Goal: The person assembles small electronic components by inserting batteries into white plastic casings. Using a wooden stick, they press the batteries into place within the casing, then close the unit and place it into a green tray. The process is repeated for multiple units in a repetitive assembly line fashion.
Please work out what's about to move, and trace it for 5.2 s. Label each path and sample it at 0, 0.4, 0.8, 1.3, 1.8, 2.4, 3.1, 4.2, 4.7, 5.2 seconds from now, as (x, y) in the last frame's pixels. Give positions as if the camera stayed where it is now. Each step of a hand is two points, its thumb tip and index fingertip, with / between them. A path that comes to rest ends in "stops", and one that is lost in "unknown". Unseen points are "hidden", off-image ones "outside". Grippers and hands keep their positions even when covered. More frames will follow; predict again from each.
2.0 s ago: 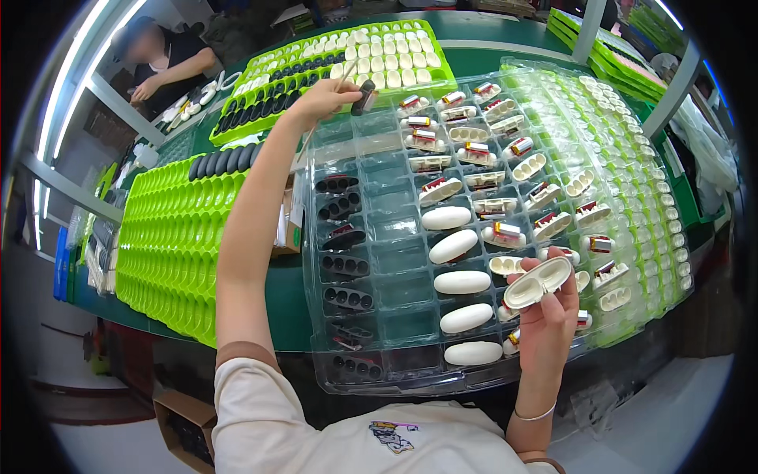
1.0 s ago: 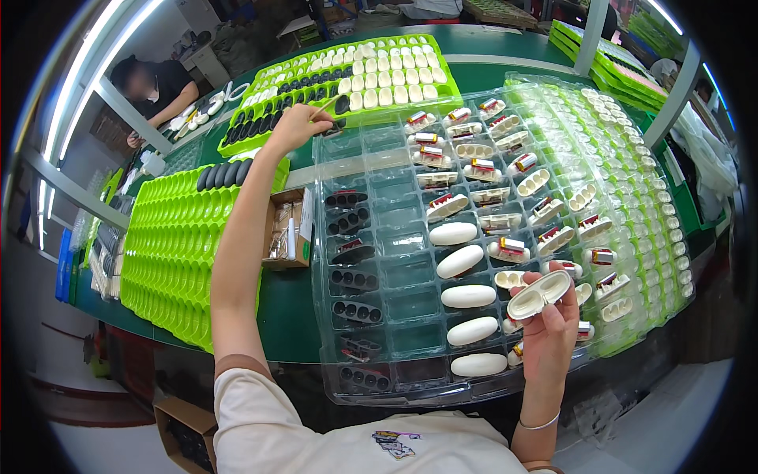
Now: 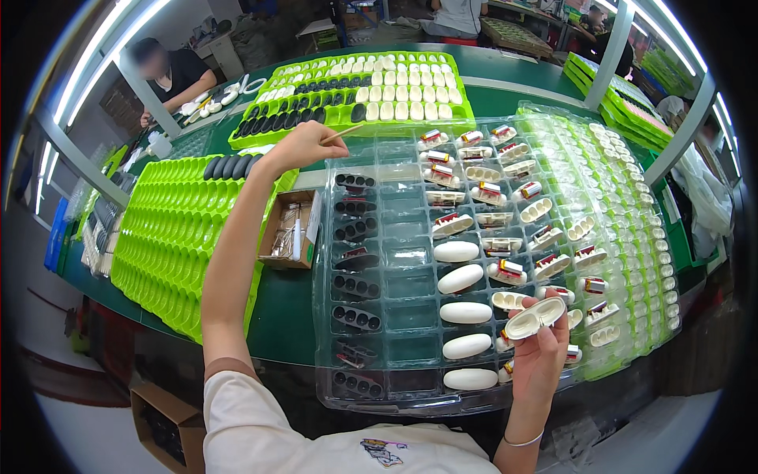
wooden stick: (338, 135) (347, 150) (251, 132) (325, 99) (355, 84) (458, 192) (466, 199) (472, 279) (478, 285) (464, 270)
white case insert with battery: (451, 224) (451, 224) (451, 224) (451, 224) (451, 224) (451, 224) (473, 220) (500, 292) (505, 305) (505, 314)
left hand: (342, 156)/(341, 154) (351, 164)/(350, 164) (265, 139)/(261, 138) (333, 113)/(329, 111) (360, 95)/(353, 95) (450, 211)/(443, 201) (471, 230)/(476, 207) (495, 302)/(503, 264) (495, 316)/(508, 282) (494, 324)/(509, 293)
right hand: (537, 326)/(548, 290) (544, 328)/(553, 291) (546, 330)/(554, 291) (547, 328)/(555, 292) (540, 331)/(549, 297) (543, 330)/(548, 295) (552, 333)/(553, 291) (532, 340)/(552, 296) (518, 334)/(537, 295) (511, 330)/(528, 297)

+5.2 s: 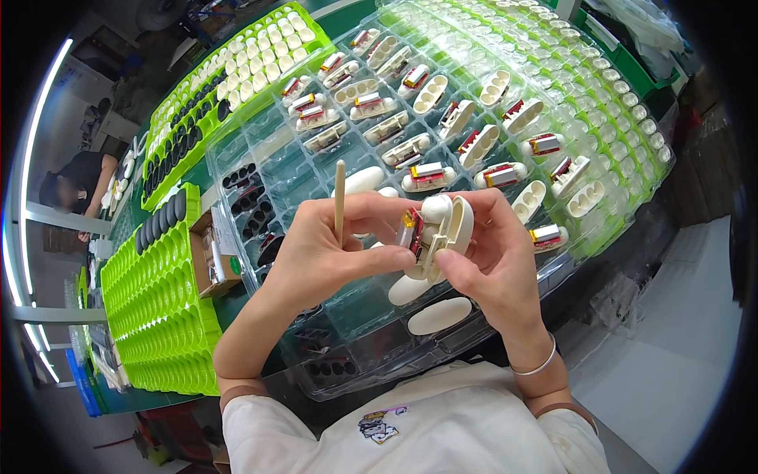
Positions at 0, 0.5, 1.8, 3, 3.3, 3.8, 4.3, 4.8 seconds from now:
wooden stick: (340, 213) (334, 225) (174, 281) (400, 249) (409, 261) (395, 221) (431, 254) (462, 284)
white oval case lid: (454, 237) (442, 242) (483, 230) (473, 221) (475, 218) (477, 230) (494, 230) (550, 236)
white case insert with battery: (425, 236) (423, 239) (469, 222) (456, 210) (458, 209) (463, 218) (486, 211) (539, 216)
left hand: (411, 257)/(416, 209) (404, 266)/(409, 217) (204, 245)/(203, 242) (426, 252)/(414, 244) (441, 251)/(426, 247) (470, 274)/(423, 206) (441, 259)/(414, 233) (458, 294)/(454, 288)
right hand: (438, 255)/(446, 203) (432, 267)/(435, 207) (487, 206)/(471, 177) (478, 201)/(473, 178) (482, 198)/(475, 176) (496, 200)/(474, 171) (519, 188)/(500, 163) (590, 213)/(575, 155)

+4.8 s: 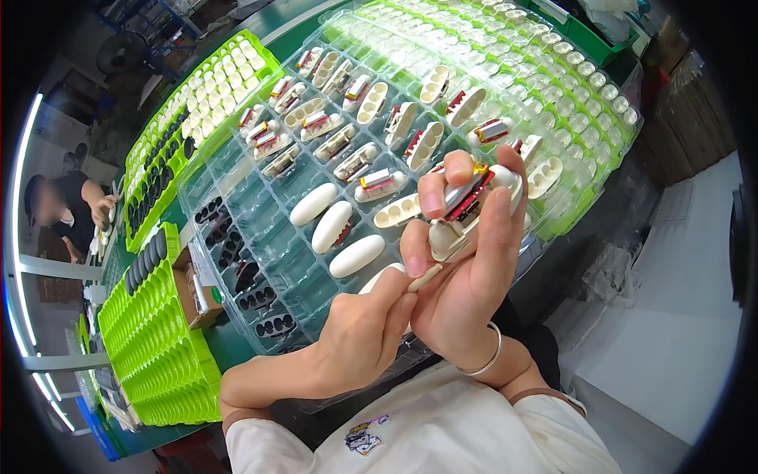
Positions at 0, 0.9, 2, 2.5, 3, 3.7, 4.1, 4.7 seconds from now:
wooden stick: (415, 286) (415, 287) (388, 275) (359, 218) (401, 263) (345, 229) (310, 228) (331, 263)
white oval case lid: (483, 225) (487, 229) (453, 230) (433, 229) (458, 233) (422, 242) (392, 235) (401, 207)
white case insert with battery: (469, 207) (474, 210) (440, 211) (417, 209) (441, 213) (399, 226) (381, 215) (393, 229)
left hand: (412, 296)/(406, 291) (413, 299)/(416, 284) (406, 287)/(397, 264) (367, 238)/(365, 243) (386, 272)/(386, 269) (392, 261)/(378, 211) (369, 231)/(362, 200) (380, 257)/(363, 212)
right hand: (523, 194)/(500, 137) (526, 205)/(516, 147) (484, 191)/(453, 152) (467, 193)/(437, 152) (487, 219)/(483, 162) (439, 231)/(430, 157) (389, 251)/(403, 187) (402, 242)/(421, 195)

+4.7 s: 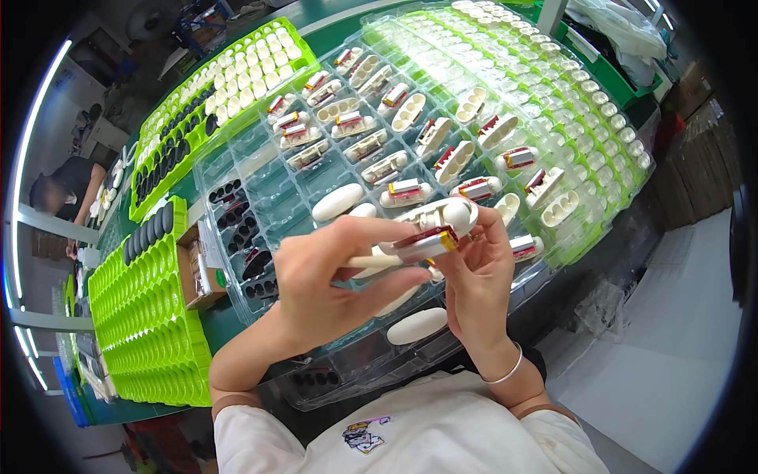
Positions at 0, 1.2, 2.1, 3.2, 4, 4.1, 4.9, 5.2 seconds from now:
wooden stick: (367, 262) (291, 140) (238, 143) (322, 209) (327, 226) (326, 229) (328, 233) (329, 235)
white oval case lid: (436, 218) (321, 175) stops
white case insert with battery: (426, 238) (328, 186) stops
white case insert with battery: (307, 155) (302, 150) (279, 139) (399, 211) (402, 222) (403, 223) (408, 226) (411, 228)
white oval case lid: hidden hidden (578, 59) (435, 231) (437, 233) (439, 232) (431, 232) (432, 233)
left hand: (415, 263)/(408, 217) (305, 162)/(299, 148) (282, 149)/(276, 119) (390, 236)/(371, 213) (403, 252)/(390, 200) (403, 253)/(390, 202) (402, 253)/(395, 208) (408, 255)/(404, 212)
right hand: (433, 252)/(456, 210) (604, 129)/(605, 115) (588, 73)/(594, 73) (437, 243)/(445, 188) (427, 249)/(430, 200) (428, 247)/(432, 198) (422, 248)/(424, 203) (426, 249)/(426, 208)

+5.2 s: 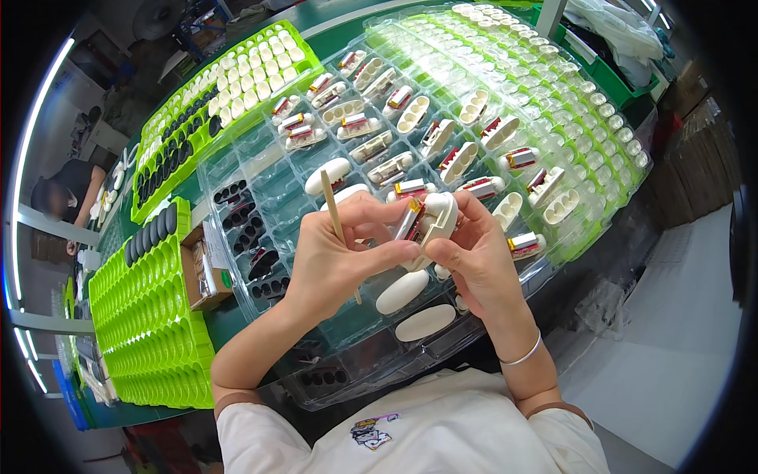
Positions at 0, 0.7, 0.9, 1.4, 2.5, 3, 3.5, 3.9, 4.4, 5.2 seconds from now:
wooden stick: (339, 232) (204, 187) (177, 288) hidden (403, 252) (391, 283) (399, 278) (424, 272) (453, 264) (460, 262)
white case insert with battery: (420, 224) (456, 217) (449, 222) (456, 218) (455, 208) (447, 213) (450, 214) (450, 217) (512, 208) (503, 215)
white oval case lid: (439, 229) (471, 223) (463, 229) (466, 225) (474, 218) (462, 220) (461, 226) (462, 230) (521, 227) (516, 232)
left hand: (417, 251)/(412, 209) (219, 196)/(216, 196) (189, 254)/(186, 257) (192, 245)/(186, 246) (429, 243)/(420, 233) (445, 259)/(443, 240) (442, 256)/(442, 217) (435, 246)/(416, 210) (446, 279)/(452, 258) (446, 276)/(460, 263)
right hand: (435, 244)/(432, 205) (474, 213)/(457, 187) (471, 210)/(449, 178) (477, 207)/(459, 182) (469, 213)/(472, 182) (470, 212)/(436, 206) (476, 206)/(451, 188) (478, 208)/(466, 185) (540, 213)/(534, 173) (521, 222)/(530, 183)

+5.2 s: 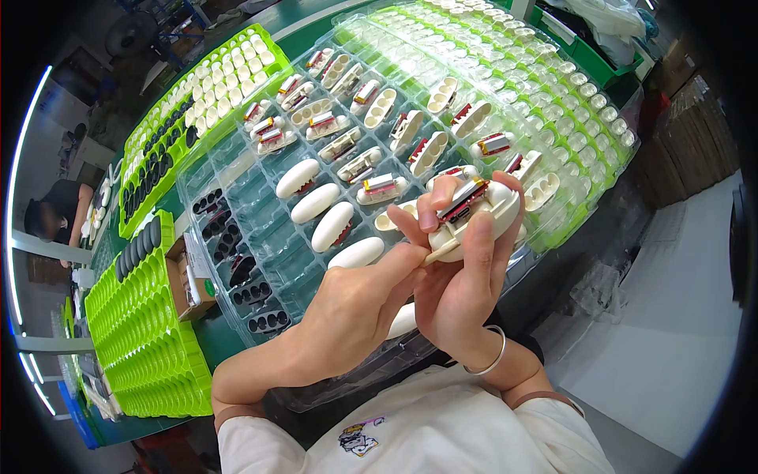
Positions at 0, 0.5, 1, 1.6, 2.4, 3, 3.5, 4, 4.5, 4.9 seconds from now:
wooden stick: (426, 260) (423, 258) (422, 257) (426, 260) (331, 200) (327, 203) (327, 198) (322, 281) (320, 278) (330, 194)
white case insert with battery: (467, 207) (462, 202) (461, 201) (461, 203) (399, 203) (406, 210) (404, 202) (431, 195) (438, 201) (404, 213)
white oval case lid: (482, 225) (473, 223) (473, 219) (474, 221) (417, 217) (423, 224) (415, 223) (440, 220) (443, 228) (417, 231)
left hand: (413, 275)/(426, 260) (414, 281)/(420, 259) (411, 280)/(422, 257) (417, 277)/(424, 263) (385, 224)/(372, 196) (393, 234)/(373, 188) (367, 202)/(368, 172) (358, 268)/(356, 258) (366, 271)/(365, 258) (381, 254)/(372, 179)
right hand: (486, 214)/(497, 171) (497, 208)/(490, 166) (493, 205)/(490, 165) (496, 210)/(484, 163) (403, 238)/(413, 173) (419, 241)/(428, 191) (441, 215)/(406, 191) (467, 220)/(439, 181) (460, 238)/(456, 184) (404, 247)/(436, 211)

